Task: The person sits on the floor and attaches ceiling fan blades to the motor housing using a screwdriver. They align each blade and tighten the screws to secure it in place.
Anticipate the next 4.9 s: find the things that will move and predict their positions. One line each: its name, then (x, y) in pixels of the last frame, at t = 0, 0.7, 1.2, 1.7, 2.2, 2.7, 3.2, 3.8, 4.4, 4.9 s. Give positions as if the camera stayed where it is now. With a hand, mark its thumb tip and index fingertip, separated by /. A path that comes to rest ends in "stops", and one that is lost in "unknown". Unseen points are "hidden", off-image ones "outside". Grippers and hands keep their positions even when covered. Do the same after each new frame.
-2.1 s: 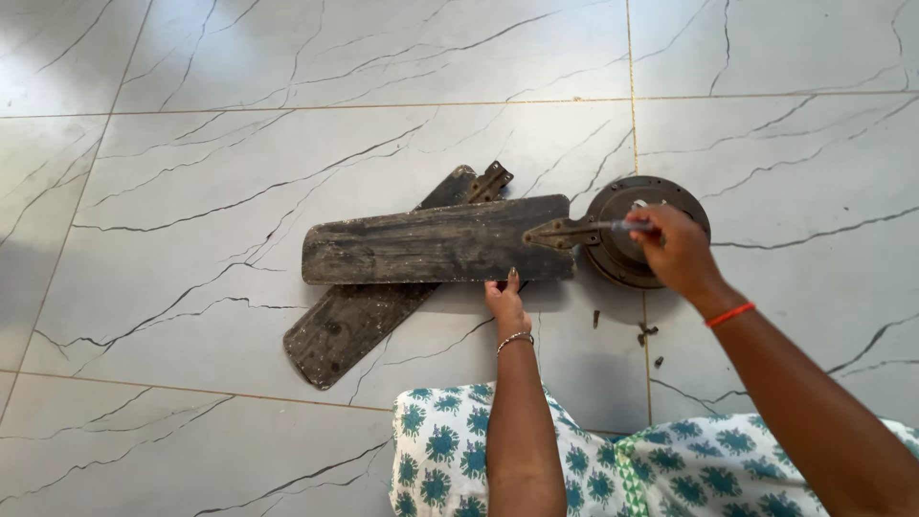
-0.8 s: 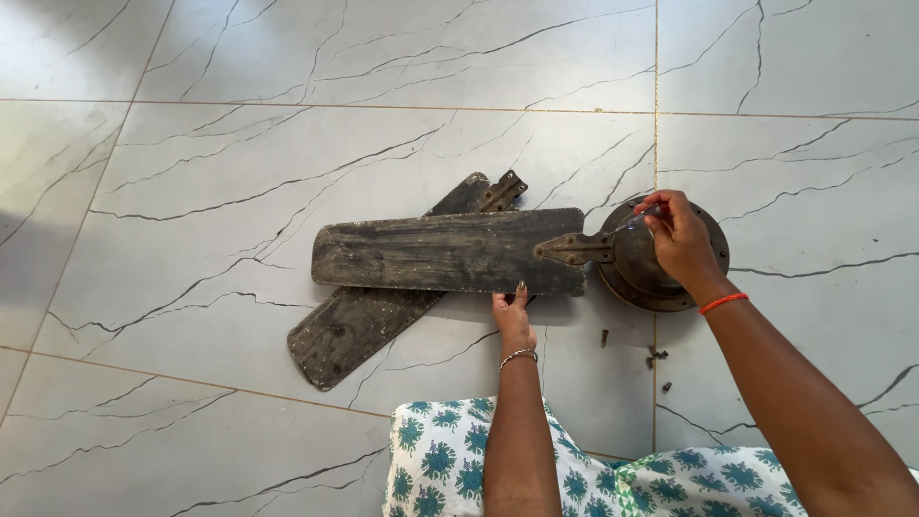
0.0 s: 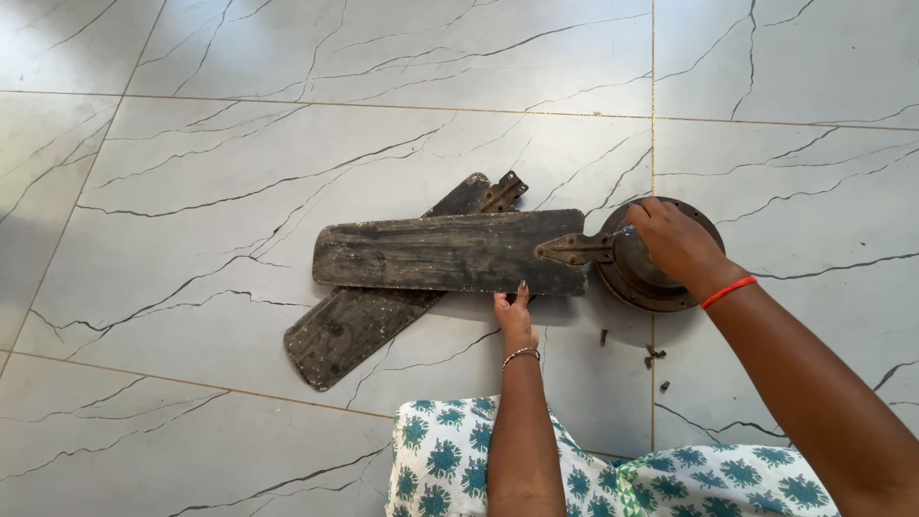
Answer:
right hand: (651, 231)/(636, 222) (646, 227)/(638, 220) (622, 229)/(637, 221) (638, 223)/(632, 216) (639, 224)/(629, 211) (640, 220)/(637, 219) (623, 224)/(634, 219) (630, 225)/(626, 221) stops

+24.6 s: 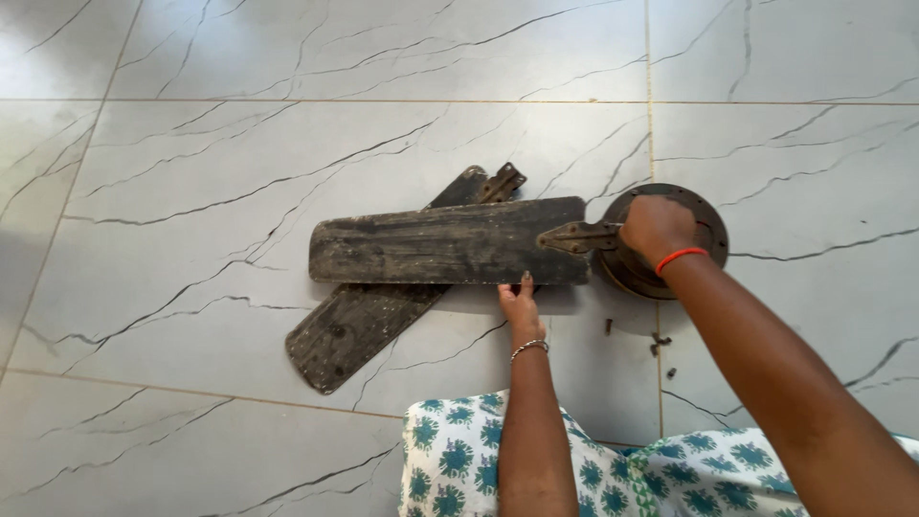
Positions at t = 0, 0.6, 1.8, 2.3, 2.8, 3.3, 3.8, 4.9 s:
small screwdriver: (617, 224) (664, 270) (660, 333) (667, 327) (658, 336) (674, 314) (631, 237) (617, 223)
left hand: (527, 273)/(519, 278) (561, 270)/(557, 279) (650, 346)/(656, 336) (652, 348)/(652, 335) (641, 344)/(641, 334) (628, 317)/(623, 312) (589, 279)/(589, 283) (564, 281)/(550, 278)
right hand: (630, 228)/(642, 226) (664, 283)/(671, 277) (662, 359)/(672, 348) (666, 351)/(672, 345) (658, 364)/(667, 353) (674, 338)/(675, 330) (627, 255)/(628, 246) (614, 237)/(614, 230)

